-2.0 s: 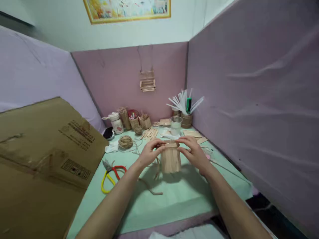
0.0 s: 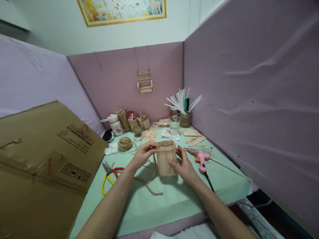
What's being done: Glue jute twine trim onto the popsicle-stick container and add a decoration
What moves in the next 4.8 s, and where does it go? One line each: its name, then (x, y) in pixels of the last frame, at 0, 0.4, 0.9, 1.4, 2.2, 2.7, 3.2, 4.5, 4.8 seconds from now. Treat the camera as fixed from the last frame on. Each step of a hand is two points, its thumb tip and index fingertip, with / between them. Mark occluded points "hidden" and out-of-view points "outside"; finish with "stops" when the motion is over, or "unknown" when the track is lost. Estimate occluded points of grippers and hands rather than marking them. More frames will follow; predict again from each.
popsicle-stick container: (166, 159) (162, 154) (160, 153) (160, 160) (168, 152) (166, 160) (162, 155) (172, 168) (166, 175)
jute twine trim: (159, 150) (152, 150) (149, 153) (150, 152) (167, 151) (169, 156) (167, 155) (169, 145) (161, 147)
left hand: (158, 149)/(159, 147) (151, 150)/(153, 140) (151, 151)/(154, 142) (148, 152)/(158, 144) (161, 149)/(157, 143) (163, 158)/(154, 145) (157, 154)/(146, 146) (156, 165)/(155, 161) (150, 158)/(155, 158)
right hand: (170, 160)/(177, 145) (161, 161)/(173, 142) (159, 164)/(171, 141) (161, 163)/(170, 144) (169, 158)/(177, 141) (171, 161)/(170, 147) (178, 154)/(178, 150) (176, 157)/(180, 146) (170, 165)/(171, 150)

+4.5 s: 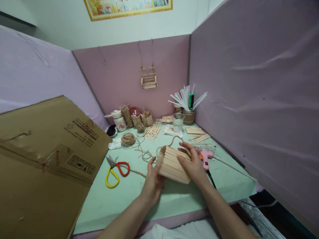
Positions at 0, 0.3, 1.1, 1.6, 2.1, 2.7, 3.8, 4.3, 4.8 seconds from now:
popsicle-stick container: (174, 165) (168, 171) (167, 178) (167, 178) (168, 178) (170, 180) (161, 180) (160, 180) (159, 182)
jute twine trim: (172, 141) (163, 143) (155, 149) (157, 149) (158, 149) (158, 150) (154, 155) (154, 155) (156, 160)
pink hot glue gun: (205, 155) (205, 155) (205, 155) (204, 155) (197, 149) (187, 160) (182, 174) (180, 174) (179, 175)
left hand: (158, 161)/(157, 157) (153, 154)/(157, 153) (158, 156)/(161, 160) (156, 155)/(161, 160) (150, 168)/(151, 152) (154, 170)/(157, 157) (147, 169)/(154, 164) (146, 168)/(151, 157) (147, 169)/(149, 156)
right hand: (178, 154)/(182, 143) (172, 161)/(174, 147) (165, 149)/(164, 145) (198, 157)/(208, 169) (196, 153)/(198, 157) (185, 167)/(182, 167) (180, 186)/(181, 184) unknown

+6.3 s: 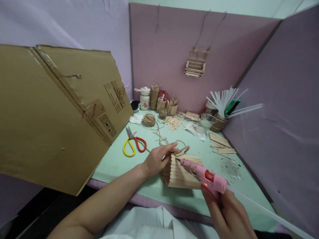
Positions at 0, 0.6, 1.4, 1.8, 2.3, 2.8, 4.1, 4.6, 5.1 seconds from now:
jute twine trim: (182, 151) (181, 149) (181, 148) (181, 148) (181, 148) (181, 147) (180, 144) (180, 152) (178, 159)
pink hot glue gun: (208, 177) (206, 180) (205, 182) (205, 184) (204, 185) (235, 170) (220, 170) stops
right hand: (205, 190)/(202, 181) (204, 191)/(196, 175) (205, 192)/(199, 181) (205, 195)/(195, 186) (202, 199)/(197, 188) (229, 174)/(222, 173) (182, 139)/(181, 144) (186, 152)/(187, 156) (183, 168)/(184, 171)

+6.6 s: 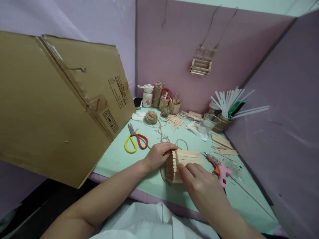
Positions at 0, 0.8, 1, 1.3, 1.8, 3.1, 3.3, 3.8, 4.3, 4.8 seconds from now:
left hand: (170, 150)/(179, 149) (173, 153)/(176, 153) (172, 154)/(175, 154) (171, 153)/(174, 154) (171, 152)/(174, 155) (172, 156)/(175, 157) stops
right hand: (183, 171)/(180, 170) (180, 167)/(179, 169) (179, 166)/(179, 168) (180, 166)/(178, 167) (180, 168)/(177, 167) (181, 167)/(177, 165) (181, 167)/(177, 165) (189, 177)/(179, 165) (186, 179)/(183, 183) (183, 184)/(184, 193)

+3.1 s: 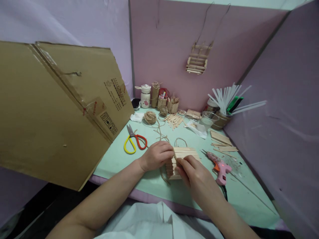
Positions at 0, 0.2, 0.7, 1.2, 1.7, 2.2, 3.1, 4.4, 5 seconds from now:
popsicle-stick container: (183, 163) (183, 163) (184, 162) (185, 162) (185, 162) (185, 162) (183, 163) (181, 146) (182, 146)
jute twine trim: (175, 157) (175, 157) (176, 158) (177, 162) (177, 162) (177, 162) (178, 162) (183, 139) (183, 138)
left hand: (171, 155)/(174, 156) (172, 155)/(174, 157) (170, 154)/(174, 154) (170, 154)/(174, 155) (170, 154)/(175, 155) (165, 154)/(175, 154) (164, 145)/(165, 149) (178, 140)/(184, 134) (175, 139)/(178, 137)
right hand: (179, 166)/(176, 164) (179, 166)/(176, 164) (187, 175)/(178, 164) (184, 178)/(182, 181) (182, 183)/(183, 191) (181, 188)/(182, 188) (195, 164)/(199, 152) (190, 143)/(190, 133) (191, 138)/(190, 132)

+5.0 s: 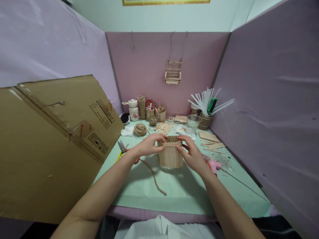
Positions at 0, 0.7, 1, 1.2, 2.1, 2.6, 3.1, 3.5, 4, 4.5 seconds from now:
left hand: (164, 147)/(166, 145) (166, 148)/(171, 147) (174, 149)/(171, 146) (174, 147)/(171, 147) (170, 148)/(170, 148) (167, 146)/(166, 147) (165, 144)/(162, 146) (164, 142)/(164, 145) (164, 141)/(163, 146) (162, 143)/(163, 145)
right hand: (177, 145)/(176, 139) (174, 145)/(176, 138) (173, 145)/(176, 139) (175, 148)/(175, 139) (175, 147)/(176, 149) (171, 149)/(170, 142) (172, 144)/(171, 141) (174, 141)/(172, 139) stops

